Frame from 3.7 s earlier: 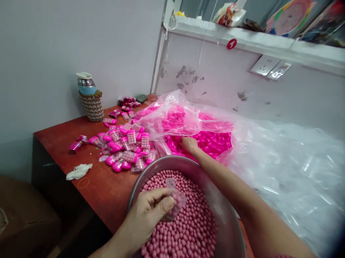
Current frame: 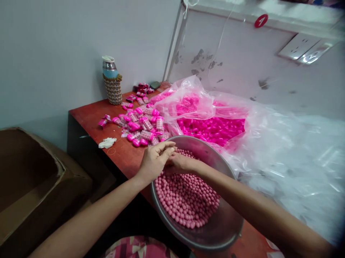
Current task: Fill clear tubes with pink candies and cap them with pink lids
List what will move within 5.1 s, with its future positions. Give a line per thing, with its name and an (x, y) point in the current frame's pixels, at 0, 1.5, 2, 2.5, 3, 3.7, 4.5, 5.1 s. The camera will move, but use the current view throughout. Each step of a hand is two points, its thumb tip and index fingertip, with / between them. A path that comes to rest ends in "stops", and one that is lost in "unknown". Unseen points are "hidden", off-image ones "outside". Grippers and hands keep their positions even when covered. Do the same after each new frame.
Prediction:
pink flip lid: hidden hidden hidden hidden (208, 145) (195, 158) (200, 157) (196, 164)
left hand: (173, 149)/(176, 144) (190, 160)/(192, 153) (189, 157)/(191, 152) (187, 158)/(189, 152) (190, 156)/(191, 153) (190, 156)/(189, 154) (193, 162)/(194, 159) (187, 165)/(193, 160)

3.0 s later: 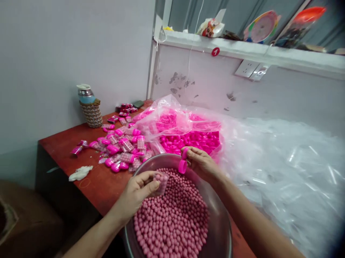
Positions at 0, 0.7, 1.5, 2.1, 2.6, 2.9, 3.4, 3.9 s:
clear candy tube: (160, 183) (157, 185) (161, 188) (160, 191) (158, 185) (166, 196) (162, 175) hidden
pink flip lid: (183, 164) (168, 182) (174, 180) (169, 190) (165, 175) (171, 190) (165, 166) hidden
left hand: (162, 182)/(165, 177) (160, 183)/(162, 179) (164, 189)/(168, 184) (161, 192)/(168, 184) (159, 181)/(162, 170) (164, 192)/(170, 184) (157, 171)/(159, 162) (149, 162)/(150, 152)
right hand: (188, 151)/(185, 151) (169, 187)/(165, 176) (176, 185)/(172, 173) (170, 197)/(171, 193) (184, 185)/(176, 173) (175, 186)/(165, 183) (180, 172)/(166, 172) (193, 166)/(188, 168)

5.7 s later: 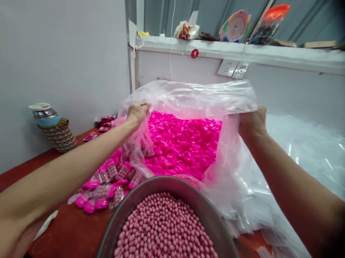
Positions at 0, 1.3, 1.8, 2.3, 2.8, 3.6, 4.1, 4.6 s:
metal bowl of pink candies: (167, 233) (167, 233) (162, 225) (153, 222) (151, 226) (168, 214) stops
plastic bag of pink lids: (183, 140) (172, 131) stops
clear candy tube: hidden hidden hidden hidden hidden (180, 208) (158, 206) (147, 207)
left hand: (150, 106)/(152, 108) (147, 204)/(147, 174) (123, 241)/(127, 209) unknown
right hand: (234, 102)/(239, 106) outside/(217, 253) outside (204, 247)/(200, 239) outside/(256, 240) (200, 208)/(182, 196) (169, 212)/(163, 201) (146, 217)/(145, 201)

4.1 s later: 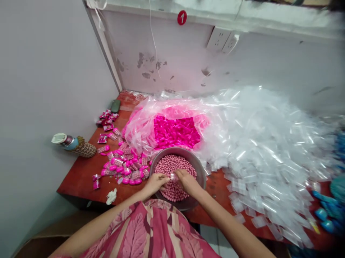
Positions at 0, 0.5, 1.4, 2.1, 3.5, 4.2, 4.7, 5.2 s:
clear candy tube: (172, 177) (165, 176) (169, 172) (162, 158) (161, 163) stops
left hand: (170, 179)/(169, 181) (158, 173)/(159, 168) (167, 172)/(170, 169) (162, 159)/(164, 157) (162, 163)/(165, 166) (165, 163)/(165, 170) (164, 158)/(167, 160) (162, 156)/(164, 158)
right hand: (178, 178)/(174, 173) (166, 180)/(163, 173) (171, 173)/(166, 166) (169, 161)/(173, 161) (168, 166)/(163, 159) (169, 165)/(165, 160) (167, 166)/(167, 149) (160, 165)/(164, 153)

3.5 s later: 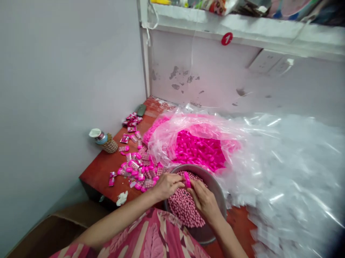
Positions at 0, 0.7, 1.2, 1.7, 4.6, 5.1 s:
dark green case: (141, 110) (141, 110) (141, 110) (141, 110) (149, 101) (163, 77)
pink flip lid: (187, 180) (188, 180) (189, 176) (184, 172) hidden hidden
left hand: (184, 183)/(185, 187) (187, 184)/(185, 191) (187, 178)/(189, 180) (184, 175)/(184, 176) (149, 102)/(148, 104) (160, 83)/(166, 85)
right hand: (190, 188)/(186, 179) (191, 188)/(186, 180) (188, 187)/(190, 168) (180, 183)/(185, 171) unknown

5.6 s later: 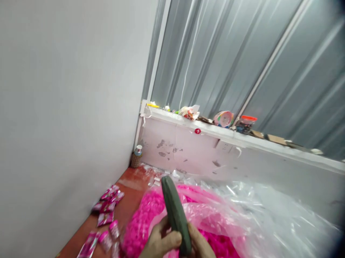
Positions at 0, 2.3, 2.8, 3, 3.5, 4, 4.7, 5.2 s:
dark green case: (176, 214) (170, 109) (170, 109) hidden hidden hidden hidden hidden
right hand: (184, 218)/(176, 217) (154, 151)/(153, 148) outside outside outside outside outside outside

